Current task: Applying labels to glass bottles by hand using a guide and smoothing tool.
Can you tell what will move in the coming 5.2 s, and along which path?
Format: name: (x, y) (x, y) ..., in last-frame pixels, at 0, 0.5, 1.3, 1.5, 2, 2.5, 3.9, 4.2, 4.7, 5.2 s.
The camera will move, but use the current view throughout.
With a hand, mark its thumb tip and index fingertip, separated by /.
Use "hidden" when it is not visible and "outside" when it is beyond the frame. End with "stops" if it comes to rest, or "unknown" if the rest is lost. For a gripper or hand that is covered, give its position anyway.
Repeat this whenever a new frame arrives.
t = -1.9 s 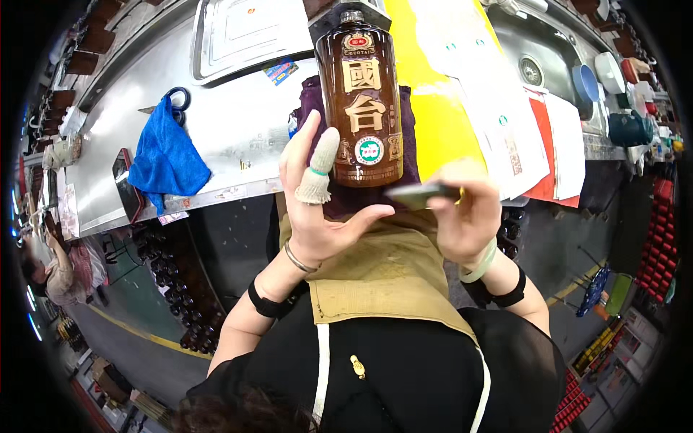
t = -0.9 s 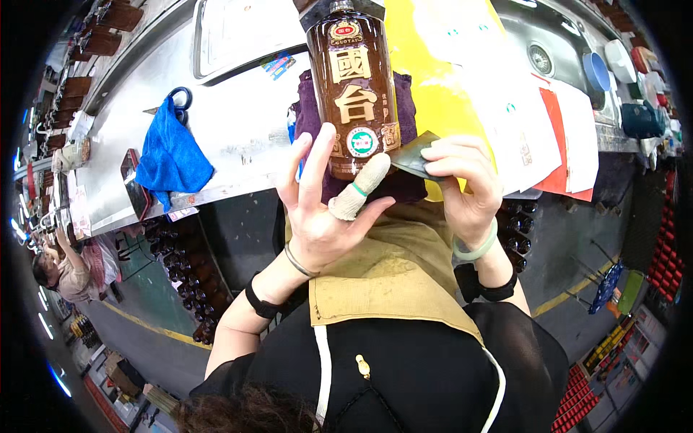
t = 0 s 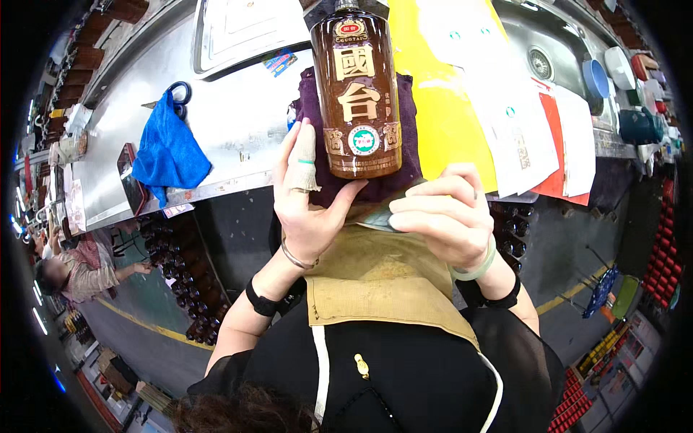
dark green smoothing scraper: (381, 219) (413, 155) (406, 144) (350, 210) (401, 123) (330, 195) (445, 97) (448, 101) (446, 105) (393, 116)
left hand: (347, 179)/(311, 126) (343, 158)/(322, 104) (353, 164)/(316, 104) (363, 161)/(313, 99) (358, 171)/(354, 127) (369, 159)/(306, 102) (379, 139)/(318, 75) (369, 129)/(314, 79) (375, 132)/(321, 74) (388, 187)/(315, 91)
right hand: (415, 222)/(396, 216) (429, 178)/(419, 169) (425, 167)/(405, 152) (396, 225)/(366, 209) (424, 153)/(405, 131) (359, 202)/(341, 188) (444, 99)/(458, 79) (443, 103)/(456, 83) (440, 106)/(455, 85) (411, 146)/(398, 124)

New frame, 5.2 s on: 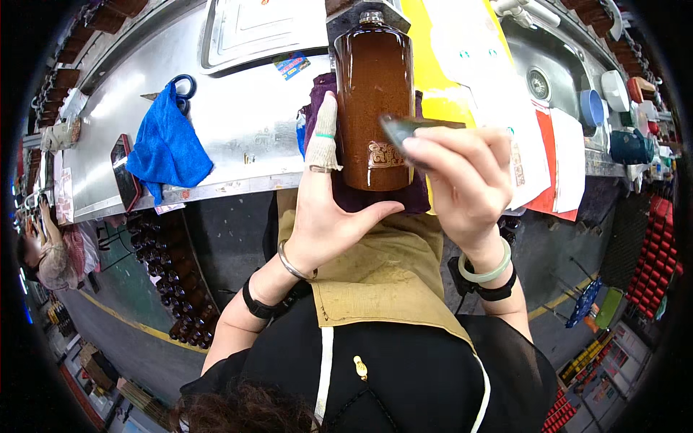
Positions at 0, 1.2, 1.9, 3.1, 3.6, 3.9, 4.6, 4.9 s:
dark green smoothing scraper: (409, 132) (341, 197) (421, 22) hidden (374, 63) (415, 24) (422, 56) (400, 108)
left hand: (394, 199)/(333, 100) (350, 176)/(334, 117) (370, 171)/(333, 107) (364, 170)/(328, 109) (365, 174)/(332, 108) (376, 172)/(333, 106) (374, 174)/(333, 108) (358, 169)/(327, 109)
right hand: (423, 162)/(415, 142) (371, 176)/(359, 171) (438, 21)/(435, 4) outside (398, 84)/(383, 66) (410, 57)/(405, 42) (426, 62)/(426, 49) (409, 120)/(405, 102)

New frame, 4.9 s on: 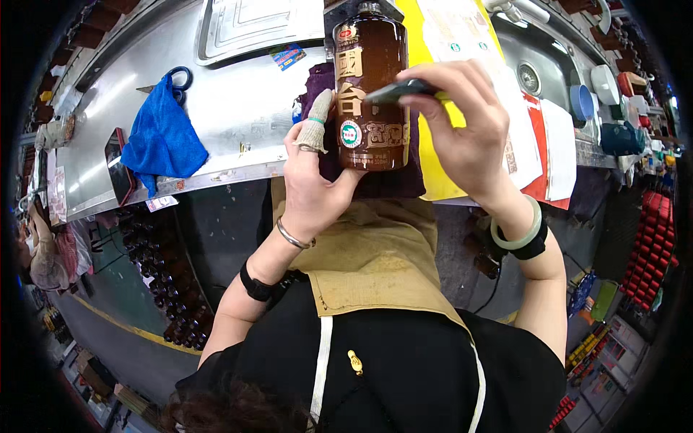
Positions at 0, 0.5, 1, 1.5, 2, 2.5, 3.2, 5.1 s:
dark green smoothing scraper: (398, 92) (351, 198) (394, 145) (403, 173) (423, 157) (434, 145) (381, 101) (470, 151)
left hand: (355, 156)/(326, 95) (363, 159)/(336, 94) (350, 164)/(335, 99) (339, 159)/(329, 98) (345, 159)/(330, 96) (376, 167)/(350, 99) (364, 162)/(325, 98) (350, 160)/(383, 133)
right hand: (407, 104)/(404, 86) (382, 214)/(363, 205) (411, 161)/(397, 149) (398, 176)/(411, 153) (424, 140)/(435, 123) (436, 131)/(442, 120) (396, 117)/(389, 95) (461, 155)/(480, 144)

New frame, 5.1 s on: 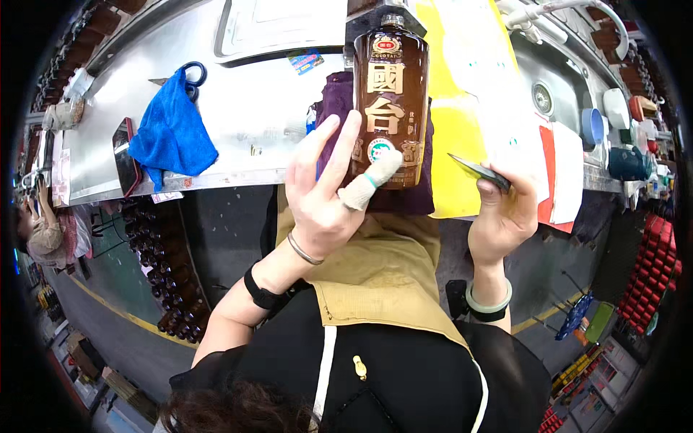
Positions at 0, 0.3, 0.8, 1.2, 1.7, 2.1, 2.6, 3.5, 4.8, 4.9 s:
dark green smoothing scraper: (480, 172) (458, 147) (420, 23) (450, 12) (505, 118) (461, 18) outside hidden (490, 51) (475, 51)
clear label with gold text: hidden hidden outside outside outside outside outside hidden (424, 109) (414, 110)
left hand: (360, 173)/(395, 148) (359, 181)/(376, 150) (373, 173)/(349, 115) (365, 170)/(338, 109) (377, 175)/(352, 103) (376, 177)/(368, 107) (377, 182)/(372, 119) (378, 180)/(374, 118) (354, 177)/(333, 78) (340, 156)/(326, 73)
right hand: (471, 176)/(490, 165) (454, 154)/(463, 140) (418, 45)/(418, 27) (450, 33)/(454, 12) (506, 104)/(504, 89) (439, 15)/(441, 13) (374, 3)/outside outside (444, 56)/(426, 47) (429, 56)/(414, 48)

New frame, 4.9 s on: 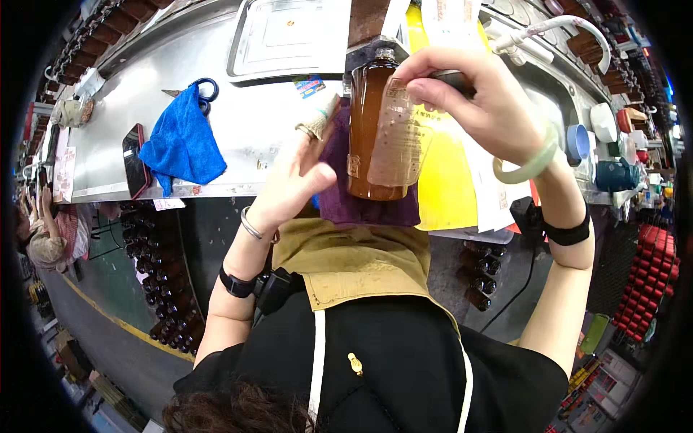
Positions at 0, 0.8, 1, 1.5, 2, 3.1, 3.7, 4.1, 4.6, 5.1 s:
dark green smoothing scraper: (453, 82) (431, 99) (430, 98) (431, 102) (431, 102) (431, 101) (433, 102) (432, 101) (432, 101) (410, 72)
clear label with gold text: (400, 132) (384, 123) (383, 123) (383, 124) (383, 123) (384, 122) stops
left hand: (339, 170)/(329, 98) (386, 146)/(356, 103) (386, 145)/(355, 103) (381, 153)/(352, 104) (386, 155)/(353, 105) (392, 166)/(349, 105) (369, 147)/(350, 109) (389, 175)/(349, 109) stops
right hand: (415, 87)/(403, 81) (381, 83)/(406, 71) (380, 81)/(408, 70) (382, 85)/(406, 70) (381, 85)/(408, 71) (384, 81)/(404, 73) (385, 83)/(405, 71) (384, 86)/(404, 69) (385, 84)/(403, 71) (440, 76)/(416, 59)

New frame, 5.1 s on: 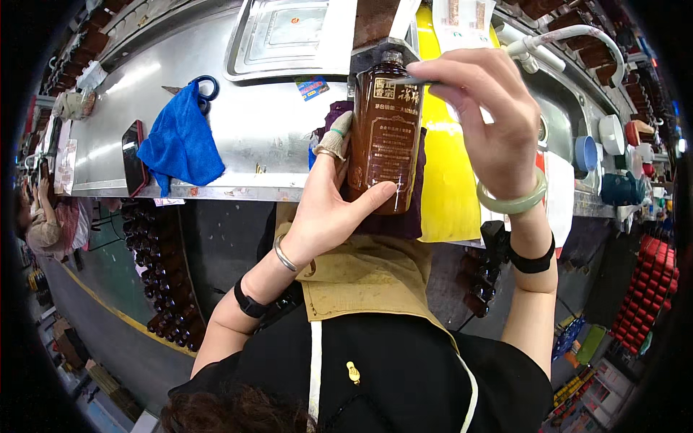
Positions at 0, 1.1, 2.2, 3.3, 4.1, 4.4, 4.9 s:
dark green smoothing scraper: (417, 80) (417, 123) hidden (435, 160) (387, 182) (371, 174) (396, 79)
clear label with gold text: (392, 132) (388, 133) (393, 131) (385, 133) (403, 133) (406, 128) (405, 135)
left hand: (393, 187)/(348, 116) (389, 186)/(368, 86) (356, 178)/(376, 78) (366, 199)/(356, 158) (363, 199)/(352, 148) (372, 197)/(340, 139) (371, 199)/(334, 134)
right hand: (449, 85)/(424, 66) (415, 117)/(422, 92) (389, 256)/(368, 261) (435, 155)/(454, 139) (417, 192)/(397, 174) (393, 175)/(378, 153) (412, 87)/(399, 70)

